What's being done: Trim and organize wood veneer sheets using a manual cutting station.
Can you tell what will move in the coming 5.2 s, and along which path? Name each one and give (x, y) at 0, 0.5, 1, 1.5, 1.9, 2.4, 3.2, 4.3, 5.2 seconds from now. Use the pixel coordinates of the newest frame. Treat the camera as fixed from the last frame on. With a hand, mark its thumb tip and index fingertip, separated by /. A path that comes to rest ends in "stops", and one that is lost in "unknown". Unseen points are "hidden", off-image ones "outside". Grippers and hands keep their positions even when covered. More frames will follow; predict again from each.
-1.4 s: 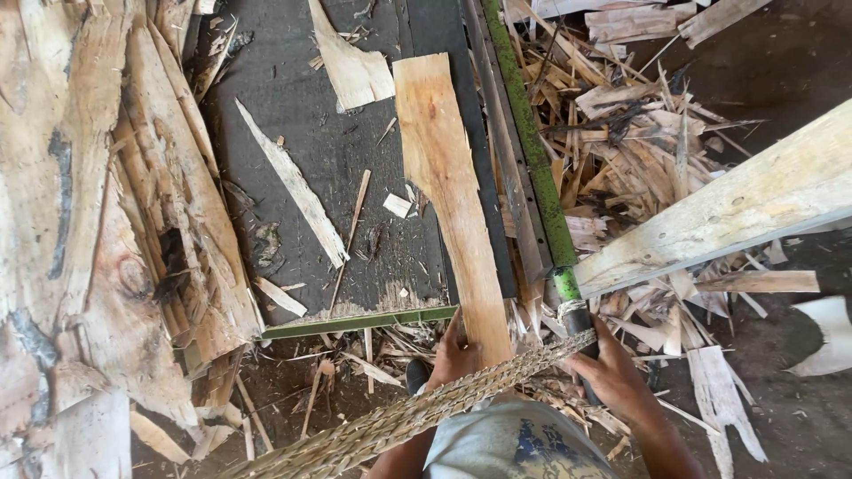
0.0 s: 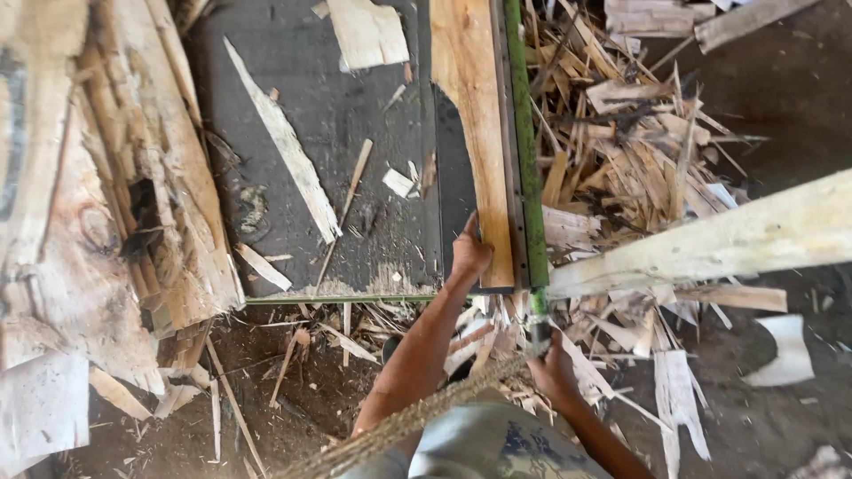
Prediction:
long orange-brown veneer strip with curved notch: (485, 126) (429, 154) (428, 142) (410, 185) (403, 190) (440, 199) (444, 182) (440, 180) (344, 238)
green cutter blade arm with handle: (524, 146) (513, 148) (519, 141) (526, 147) (524, 150) (530, 152) (535, 151) (519, 154) (501, 115)
left hand: (482, 244)/(470, 207) (415, 286)/(405, 254) (428, 291)/(406, 259) (409, 323)/(416, 312) (424, 325)/(400, 291) (453, 334)/(430, 298) (456, 319)/(432, 286) (449, 331)/(426, 298) (410, 321)/(400, 306)
right hand: (531, 351)/(549, 325) (536, 363)/(554, 329) (544, 363)/(561, 332) (541, 361)/(564, 331) (539, 367)/(561, 336) (547, 370)/(569, 334) (554, 362)/(574, 330) (537, 368)/(552, 337) (453, 395)/(451, 378)

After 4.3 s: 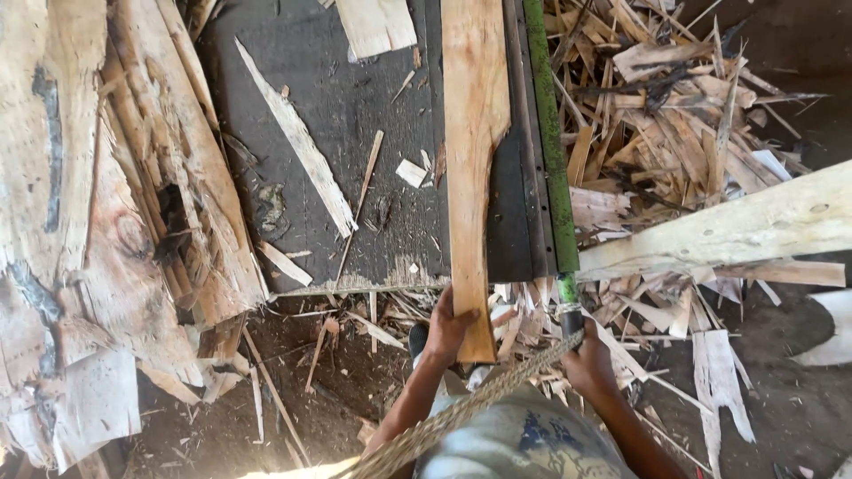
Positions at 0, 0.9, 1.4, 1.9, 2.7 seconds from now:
long orange-brown veneer strip with curved notch: (470, 166) (377, 221) (368, 276) (150, 325) outside
green cutter blade arm with handle: (551, 140) (532, 98) (532, 98) hidden hidden
left hand: (478, 314)/(456, 283) (440, 303)/(430, 289) (356, 286)/(339, 269) (85, 383)/(78, 371) (34, 356)/(12, 349)
right hand: (567, 355)/(583, 325) (481, 378)/(479, 362) unknown

